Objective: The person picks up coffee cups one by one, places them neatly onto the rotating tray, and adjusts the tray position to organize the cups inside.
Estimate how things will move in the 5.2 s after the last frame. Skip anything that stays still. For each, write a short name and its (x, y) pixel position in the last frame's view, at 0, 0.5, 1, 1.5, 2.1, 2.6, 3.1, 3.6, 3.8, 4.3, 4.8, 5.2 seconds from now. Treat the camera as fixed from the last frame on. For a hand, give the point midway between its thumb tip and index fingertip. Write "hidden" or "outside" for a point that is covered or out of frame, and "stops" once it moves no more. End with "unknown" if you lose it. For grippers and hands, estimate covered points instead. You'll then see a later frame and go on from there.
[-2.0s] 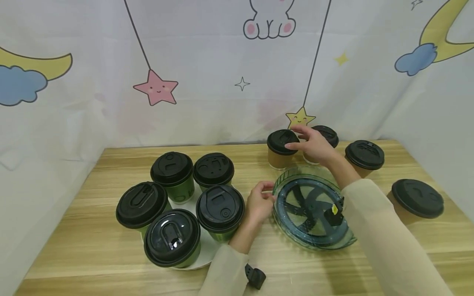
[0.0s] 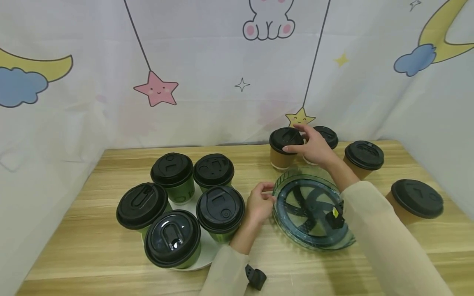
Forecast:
brown paper coffee cup with black lid: (285, 147) (289, 146) (300, 157) (306, 169) (308, 182) (311, 190) (307, 186) (303, 179) (301, 179) stops
right hand: (283, 136) (289, 133) (298, 144) (306, 155) (309, 167) (314, 175) (309, 172) (304, 166) (302, 165) stops

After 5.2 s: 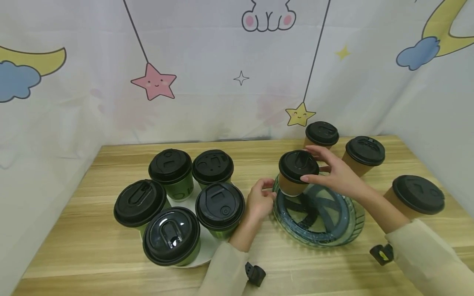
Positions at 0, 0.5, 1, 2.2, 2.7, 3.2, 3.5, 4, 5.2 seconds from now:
brown paper coffee cup with black lid: (298, 173) (297, 173) (308, 166) stops
right hand: (299, 161) (303, 160) (318, 156) (327, 151) (339, 141) (334, 127) (328, 126) (320, 125) (323, 121)

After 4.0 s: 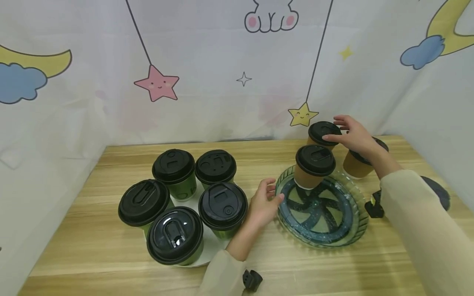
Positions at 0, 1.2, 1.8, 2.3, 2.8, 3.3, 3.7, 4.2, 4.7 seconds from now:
brown paper coffee cup with black lid: (324, 137) (326, 136) (340, 129) (355, 139) (372, 159) (356, 196) (324, 206) (307, 200) (300, 198)
right hand: (323, 125) (326, 122) (341, 113) (357, 122) (376, 140) (358, 177) (324, 188) (306, 185) (298, 183)

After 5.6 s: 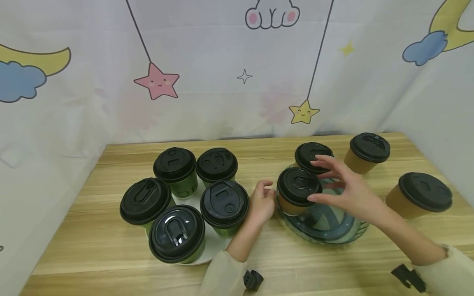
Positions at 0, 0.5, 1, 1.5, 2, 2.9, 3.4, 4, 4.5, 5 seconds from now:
brown paper coffee cup with black lid: (367, 152) (367, 152) (367, 152) (367, 152) (367, 152) (367, 152) (369, 155) (370, 154) (379, 152) (386, 163)
right hand: (308, 175) (339, 159) (345, 158) (354, 148) (368, 133) (368, 134) (365, 140) (365, 138) (374, 134) (383, 144)

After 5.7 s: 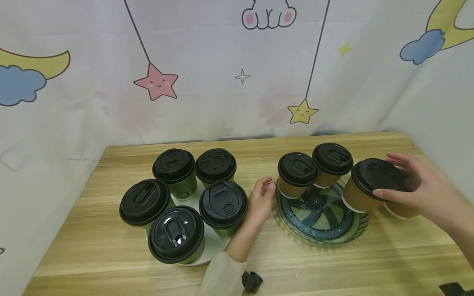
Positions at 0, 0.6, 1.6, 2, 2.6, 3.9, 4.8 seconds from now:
brown paper coffee cup with black lid: (373, 185) (345, 201) (319, 209) (316, 209) (314, 209) (297, 192) (297, 192)
right hand: (374, 169) (344, 188) (316, 198) (311, 198) (311, 199) (362, 167) (396, 161)

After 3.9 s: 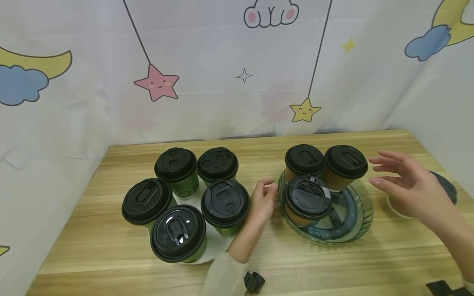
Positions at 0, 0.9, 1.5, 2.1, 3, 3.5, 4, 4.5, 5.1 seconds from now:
brown paper coffee cup with black lid: (421, 195) (421, 195) (421, 195) (421, 195) (422, 192) (420, 200) (416, 215) (360, 218) (340, 213)
right hand: (366, 166) (401, 160) unknown

